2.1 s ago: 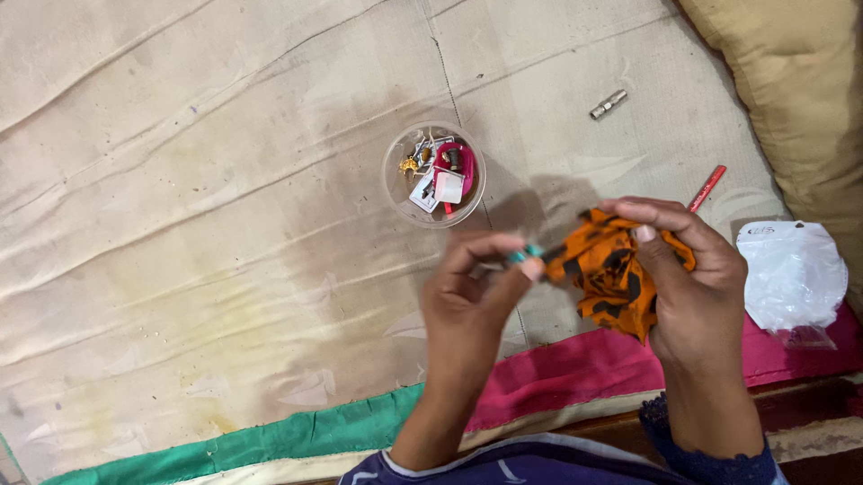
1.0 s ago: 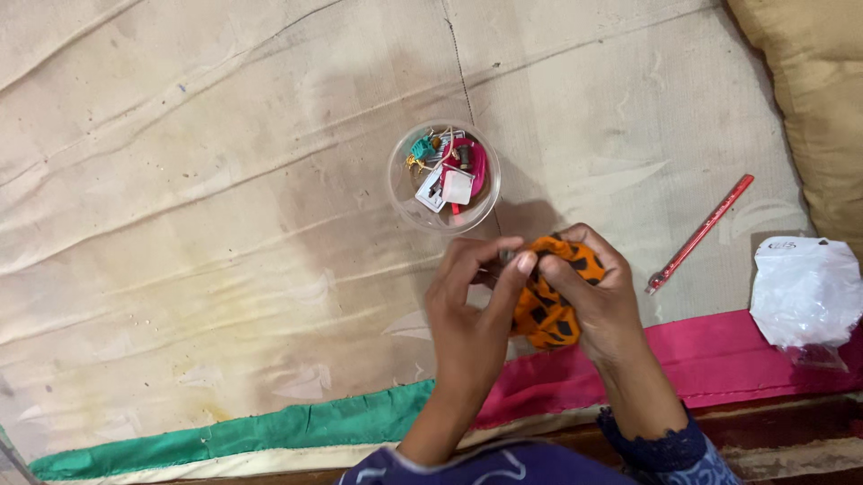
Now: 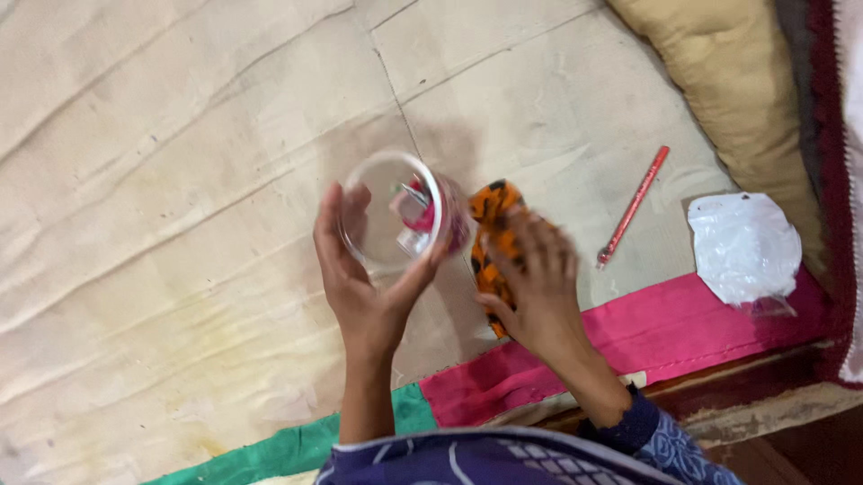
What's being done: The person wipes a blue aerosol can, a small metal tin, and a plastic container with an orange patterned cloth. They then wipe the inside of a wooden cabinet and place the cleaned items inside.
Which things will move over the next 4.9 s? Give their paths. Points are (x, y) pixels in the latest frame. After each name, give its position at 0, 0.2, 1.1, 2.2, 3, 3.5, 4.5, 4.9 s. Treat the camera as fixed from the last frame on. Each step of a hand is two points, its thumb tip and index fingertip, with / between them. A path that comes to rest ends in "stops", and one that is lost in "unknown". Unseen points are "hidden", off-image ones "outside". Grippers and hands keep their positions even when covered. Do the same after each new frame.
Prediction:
orange patterned cloth: (495, 249) (565, 300) outside outside outside outside outside outside
clear plastic container of trinkets: (405, 216) (445, 287) outside outside outside outside outside outside
left hand: (436, 250)/(332, 189) (469, 325)/(379, 244) outside outside outside outside outside outside
right hand: (480, 289)/(493, 239) (545, 321)/(561, 281) outside outside outside outside outside outside

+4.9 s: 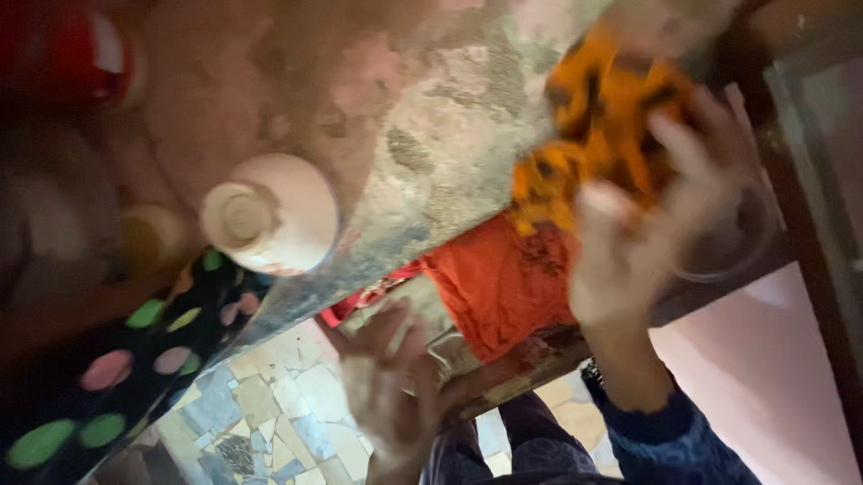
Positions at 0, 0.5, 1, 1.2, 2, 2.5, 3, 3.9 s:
orange patterned cloth: (600, 135) (324, 345) (480, 388) (593, 334) (622, 391) (659, 305) (641, 274) (524, 462)
clear plastic container of trinkets: (721, 229) (721, 229) (721, 229) (721, 229) (721, 229) (706, 218) (661, 170) (655, 169)
wooden drawer with folded clothes: (519, 296) (519, 296) (519, 296) (519, 296) (519, 296) (531, 327) (519, 320) (530, 300)
left hand: (416, 345)/(416, 322) (279, 353)/(297, 330) (338, 367)/(324, 359) (464, 376)/(464, 337) (532, 333)/(524, 259) (518, 431)/(519, 393) (519, 457)/(514, 417) (500, 410)/(517, 411)
right hand: (606, 190)/(672, 149) (331, 357)/(344, 313) (473, 431)/(466, 406) (589, 377)/(605, 360) (681, 341)/(651, 330) (722, 253)/(739, 252) (687, 204)/(717, 172) (664, 285)/(662, 291)

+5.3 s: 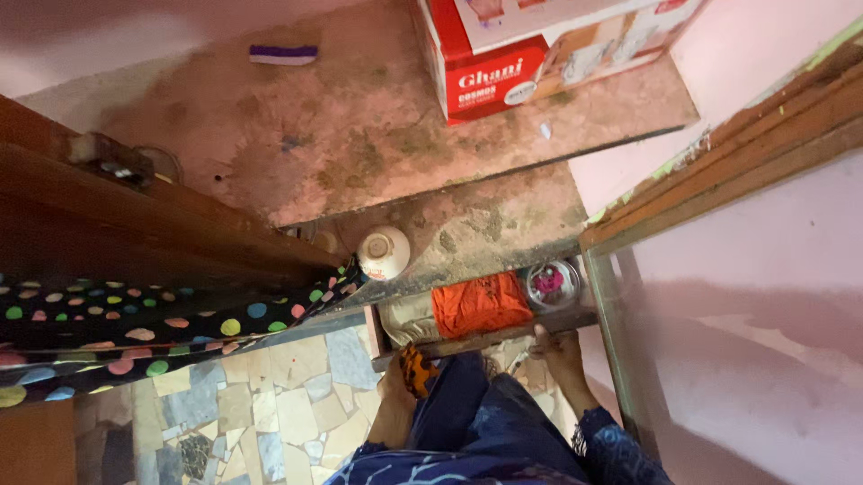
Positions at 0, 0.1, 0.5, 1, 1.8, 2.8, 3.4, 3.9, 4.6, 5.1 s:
orange patterned cloth: (417, 370) (417, 367) (419, 371) (417, 370) (416, 367) (414, 360) (412, 356) (408, 346) (402, 331) (401, 332)
left hand: (401, 345)/(411, 346) (399, 344)/(409, 347) (402, 347)/(410, 352) (401, 347)/(408, 351) (399, 342)/(404, 351) (398, 332)/(400, 337) (401, 328)/(408, 330) (439, 347)/(434, 341) (449, 321)/(440, 284) (452, 325)/(440, 285)
right hand: (534, 322)/(535, 330) (539, 330)/(551, 334) (541, 304)/(536, 272) (552, 299)/(534, 268) (549, 304)/(534, 281) (556, 276)/(572, 291) (545, 283)/(560, 281) (500, 350)/(527, 307) (504, 317)/(508, 252) (508, 318)/(510, 257)

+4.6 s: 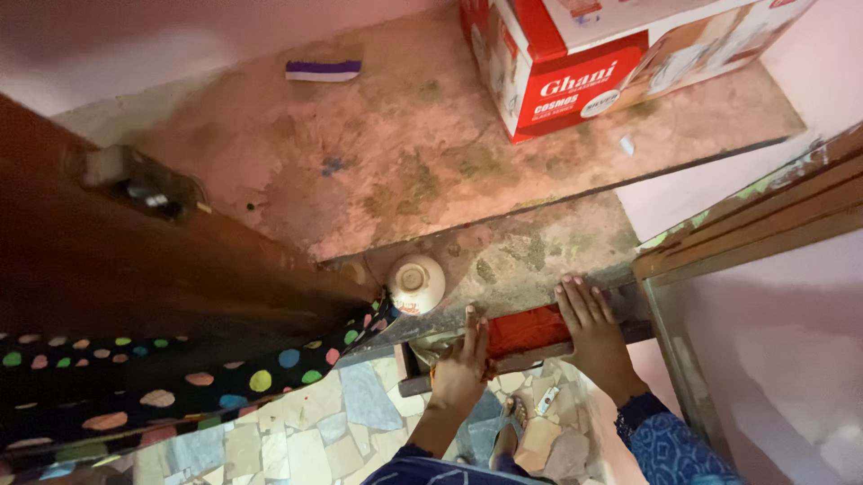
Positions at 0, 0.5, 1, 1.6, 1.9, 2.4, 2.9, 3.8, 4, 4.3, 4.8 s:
orange patterned cloth: (437, 373) (437, 375) (439, 375) (444, 407) (476, 408) (525, 383) (565, 356) (571, 332) (571, 333) (569, 344) (505, 393)
left hand: (488, 360)/(477, 320) (493, 366)/(479, 321) (477, 369)/(483, 338) (482, 411)/(487, 394) (482, 407)/(485, 395) (528, 387)/(527, 361) (566, 358)/(563, 321) (572, 332)/(564, 297) (568, 333)/(561, 298) (567, 339)/(572, 314) (500, 395)/(504, 368)
right hand: (552, 356)/(556, 283) (556, 357)/(558, 289) (566, 352)/(558, 317) (578, 391)/(557, 369) (557, 399)/(552, 369) (601, 354)/(592, 329) (603, 336)/(591, 319) (572, 304)/(613, 288) (573, 302)/(614, 279) (596, 334)/(612, 309) (526, 401)/(540, 363)

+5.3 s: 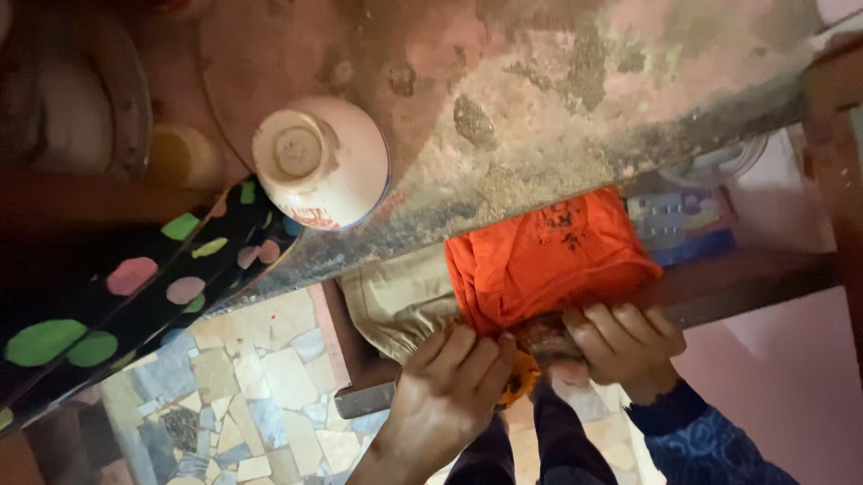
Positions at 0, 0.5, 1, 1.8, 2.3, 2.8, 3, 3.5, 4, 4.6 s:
orange patterned cloth: (516, 375) (517, 369) (517, 369) (482, 322) (486, 313) (489, 315) (574, 335) (668, 233) (653, 261) (671, 259)
clear plastic container of trinkets: (708, 164) (708, 164) (708, 164) (706, 168) (715, 179) (722, 204) (731, 201) (727, 188) (724, 194) (733, 187)
left hand: (497, 381)/(509, 337) (491, 376)/(513, 328) (490, 381)/(512, 325) (570, 350)/(564, 338) (566, 350)/(566, 334) (566, 357)/(567, 335) (595, 368)/(590, 312) (658, 240)/(690, 186) (676, 209)/(673, 168) (702, 194)/(658, 181)
right hand: (553, 361)/(577, 307) (563, 351)/(576, 305) (556, 350)/(575, 307) (704, 189)/(691, 174) (703, 214)/(692, 209) (700, 251)/(695, 249) (687, 235)/(724, 251) (690, 230)/(711, 228) (755, 223)/(784, 208) (715, 212)/(795, 158)

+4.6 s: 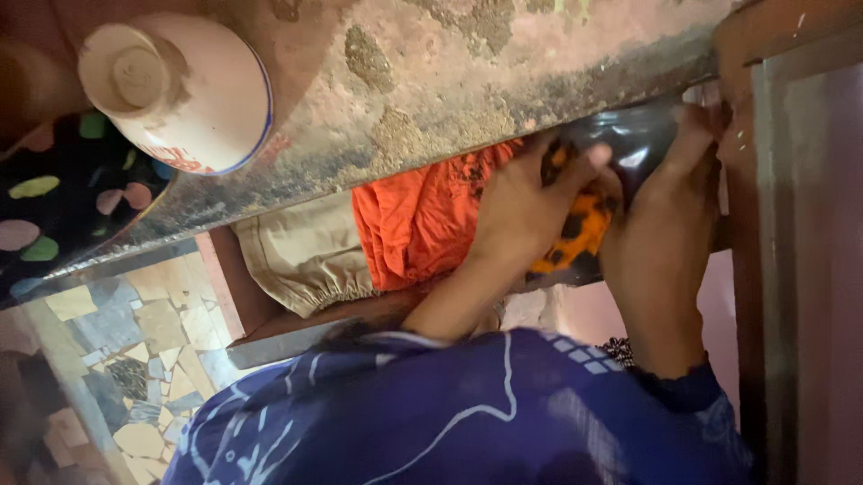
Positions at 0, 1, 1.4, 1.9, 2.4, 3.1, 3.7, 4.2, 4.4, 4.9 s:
orange patterned cloth: (573, 222) (481, 366) (414, 324) (347, 282) (336, 252) (326, 231) (290, 221) (374, 301) (370, 294) (270, 218)
wooden drawer with folded clothes: (458, 242) (479, 227) (476, 229) (474, 197) (461, 171) (424, 170) (424, 168) (379, 181) (364, 186) (328, 197)
left hand: (600, 155)/(570, 141) (491, 326)/(481, 290) (442, 322)/(445, 301) (421, 269)/(423, 242) (327, 224)/(311, 188) (329, 207)/(318, 183) (332, 191)/(321, 167) (344, 275)/(321, 231) (308, 255)/(301, 232) (205, 243)/(206, 228)
right hand: (614, 174)/(685, 120) (538, 286)/(575, 235) (551, 275)/(561, 234) (514, 225)/(536, 175) (517, 169)/(547, 110) (507, 145)/(538, 118) (538, 123)/(539, 114) (392, 330)/(373, 280) (383, 306)/(365, 276) (249, 223)/(252, 211)

